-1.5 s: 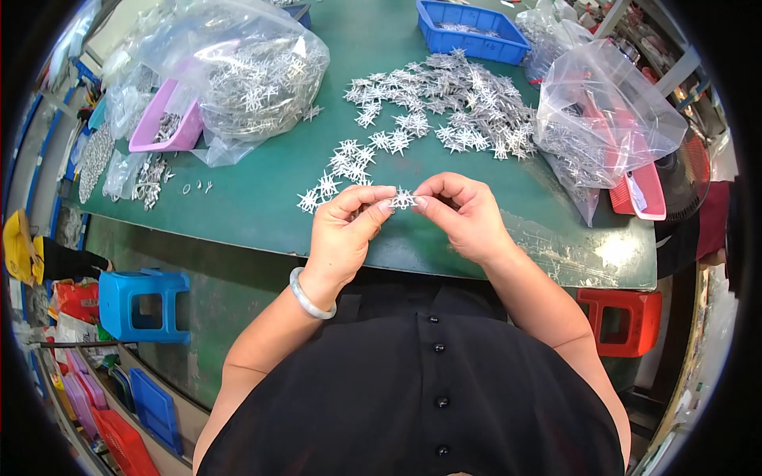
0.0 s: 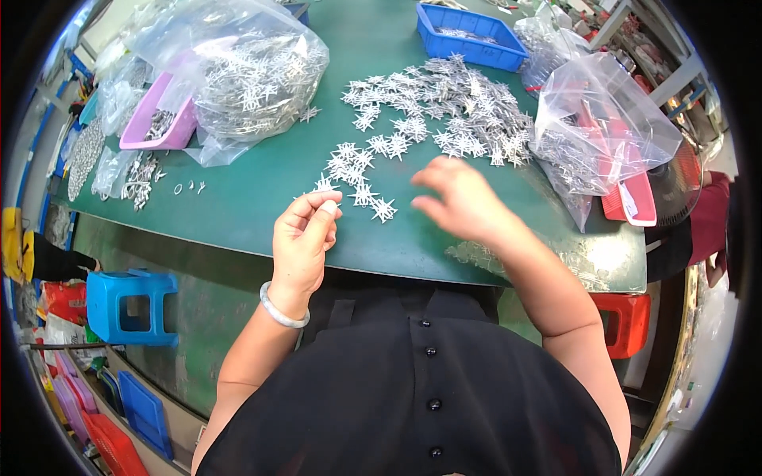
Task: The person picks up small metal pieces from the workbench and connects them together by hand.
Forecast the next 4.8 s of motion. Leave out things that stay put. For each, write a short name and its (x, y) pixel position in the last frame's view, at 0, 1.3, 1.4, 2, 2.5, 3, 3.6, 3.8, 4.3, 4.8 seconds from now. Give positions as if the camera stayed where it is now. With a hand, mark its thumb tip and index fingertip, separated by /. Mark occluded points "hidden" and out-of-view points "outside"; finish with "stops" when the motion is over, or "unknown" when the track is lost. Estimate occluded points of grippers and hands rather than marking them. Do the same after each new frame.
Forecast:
spiky silver metal piece: (383, 209) (394, 202) (395, 203) (398, 211) (394, 212) (333, 247) hidden hidden hidden hidden
spiky silver metal piece: (363, 195) (363, 195) (363, 195) (363, 195) (363, 195) (363, 195) (367, 196) (375, 199) (389, 205) (398, 206)
left hand: (331, 205)/(338, 196) (384, 213)/(388, 213) (385, 215)/(389, 215) (387, 221)/(391, 196) (379, 217)/(387, 196) (332, 215)/(342, 214) (356, 219)/(358, 214) (363, 211)/(365, 210) (371, 208)/(372, 208) (378, 204)/(382, 205)
right hand: (421, 201)/(420, 180) (412, 208)/(408, 209) (414, 209)/(409, 210) (419, 208)/(416, 209) (418, 214)/(415, 210) (378, 195)/(375, 178) (379, 198)/(387, 193) (391, 205)/(397, 201) (407, 215)/(399, 217) (410, 225)/(399, 229)

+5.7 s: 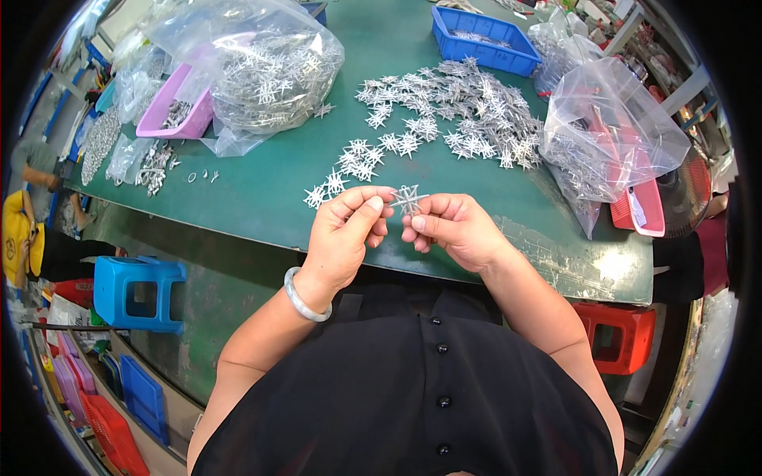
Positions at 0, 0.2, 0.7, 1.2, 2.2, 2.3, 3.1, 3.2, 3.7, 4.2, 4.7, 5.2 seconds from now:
spiky silver metal piece: (408, 199) (408, 199) (400, 194) (383, 195) hidden hidden hidden hidden hidden hidden hidden hidden
spiky silver metal piece: hidden hidden hidden hidden hidden hidden (362, 172) (362, 172) (364, 175) (362, 176) (382, 183) (393, 196)
handful of spiky silver metal pieces: hidden hidden hidden hidden (338, 219) (338, 219) (331, 218) (328, 219) (315, 229) hidden hidden hidden
left hand: (375, 199)/(392, 193) (374, 201)/(391, 189) (372, 199)/(392, 190) (361, 195)/(377, 191) (337, 192)/(346, 184) (341, 193)/(348, 184) (331, 189)/(342, 187) (324, 190)/(334, 189) (317, 203)/(321, 194) (354, 193)/(356, 192) (367, 188)/(370, 190) (375, 193)/(381, 194)
right hand: (415, 218)/(408, 222) (414, 218)/(407, 219) (416, 211)/(418, 206) (400, 215)/(405, 208) (384, 170)/(392, 162) (383, 169)/(392, 162) (575, 105)/(577, 92) (498, 125)/(499, 110) (380, 181)/(380, 164) (381, 185)/(389, 177) (401, 201)/(403, 199) (405, 214)/(396, 219)

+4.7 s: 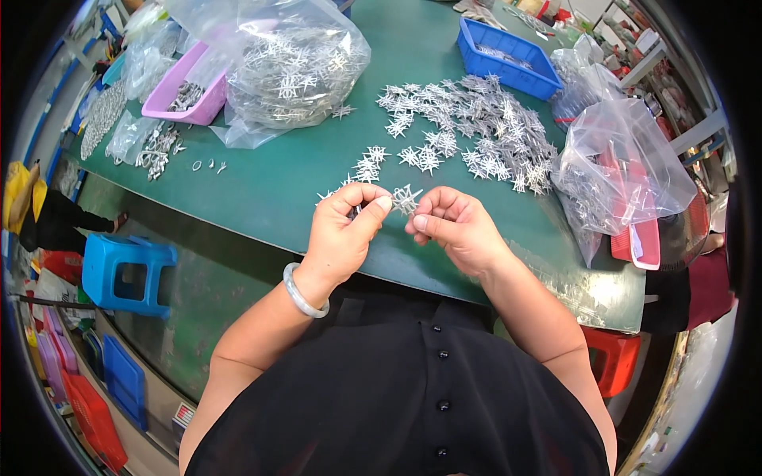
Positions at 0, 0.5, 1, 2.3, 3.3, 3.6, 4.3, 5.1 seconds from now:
spiky silver metal piece: (405, 200) (416, 215) (420, 219) (424, 220) hidden hidden hidden hidden
spiky silver metal piece: hidden hidden hidden hidden (377, 154) (379, 158) (364, 185) (355, 196)
handful of spiky silver metal pieces: hidden hidden hidden (389, 249) (318, 235) (324, 243) (329, 214) (346, 230)
left hand: (385, 200)/(388, 202) (393, 206)/(399, 208) (391, 211)/(402, 213) (398, 215)/(415, 203) (300, 202)/(328, 198) (325, 213)/(336, 209) (354, 203)/(355, 188) (347, 199)/(357, 180)
right hand: (418, 217)/(419, 215) (421, 231)/(411, 234) (425, 234)/(417, 238) (434, 238)/(434, 229) (380, 164)/(389, 149) (379, 164)/(391, 149) (372, 195)/(376, 179) (389, 175)/(389, 160)

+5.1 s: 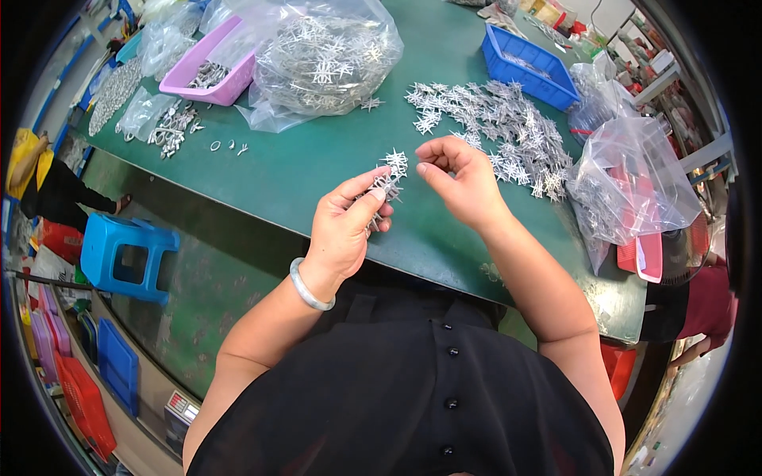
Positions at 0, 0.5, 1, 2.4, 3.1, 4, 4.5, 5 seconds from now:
spiky silver metal piece: (395, 163) (395, 163) (396, 164) (397, 173) (461, 216) (472, 213) (473, 211) (452, 212)
handful of spiky silver metal pieces: (374, 220) (362, 218) (364, 210) (372, 211) (412, 210) (418, 218) (429, 223) (419, 223)
left hand: (377, 189)/(387, 171) (367, 187)/(378, 181) (361, 182)/(367, 180) (369, 195)/(371, 188) (441, 206)/(439, 210) (446, 210)/(448, 205) (455, 230)/(455, 192) (434, 225)/(445, 197)
right hand: (419, 170)/(419, 155) (407, 173)/(407, 147) (406, 175)/(405, 152) (401, 180)/(402, 157) (463, 213)/(455, 186) (475, 222)/(475, 215) (471, 237)/(479, 221) (459, 240)/(465, 222)

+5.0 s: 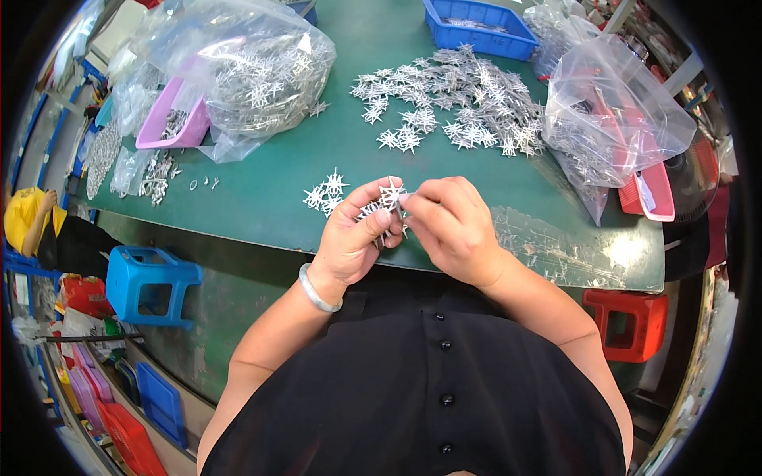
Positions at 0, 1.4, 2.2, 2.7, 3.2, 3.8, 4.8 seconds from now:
handful of spiky silver metal pieces: (371, 214) (375, 215) (376, 219) (376, 216) (363, 215) (165, 21) hidden
pile of spiky silver metal pieces: (464, 98) (464, 98) (464, 98) (464, 98) (464, 98) (464, 98) (465, 113)
left hand: (385, 212)/(395, 182) (398, 214)/(400, 199) (400, 223)/(398, 200) (400, 219)/(395, 196) (358, 180)/(368, 168) outside (485, 71)/(482, 65)
right hand: (417, 221)/(415, 202) (420, 218)/(427, 206) (427, 217)/(430, 210) (418, 213)/(426, 206) (402, 228)/(393, 203) (455, 175)/(452, 155) (488, 77)/(501, 80)

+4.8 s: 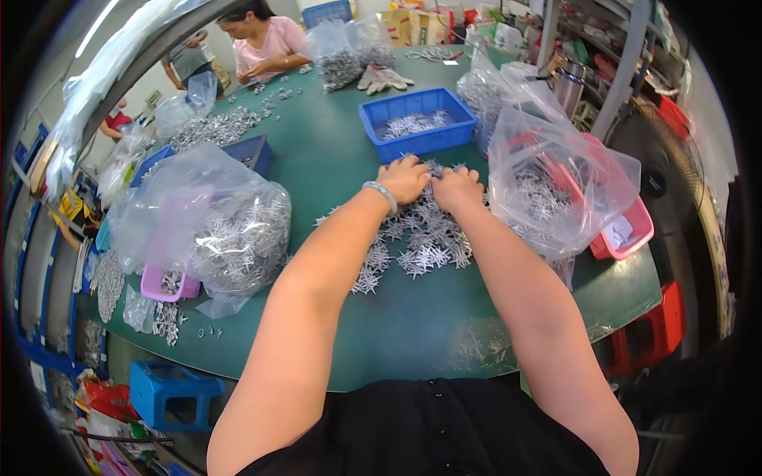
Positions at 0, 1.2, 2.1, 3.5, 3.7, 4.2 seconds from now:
pile of spiky silver metal pieces: (419, 224) (414, 285) (419, 285) (394, 282) stops
spiky silver metal piece: hidden hidden hidden (390, 352) (386, 355) (367, 356)
left hand: (426, 176)/(425, 166) (361, 211)/(350, 196) (392, 231)/(395, 213) (356, 370)/(352, 338) (351, 367)/(347, 338) (364, 365)/(365, 353)
right hand: (432, 179)/(446, 174) (406, 187)/(419, 175) (413, 219)/(424, 203) (408, 350)/(400, 334) (386, 364)/(381, 344) (380, 359)/(381, 352)

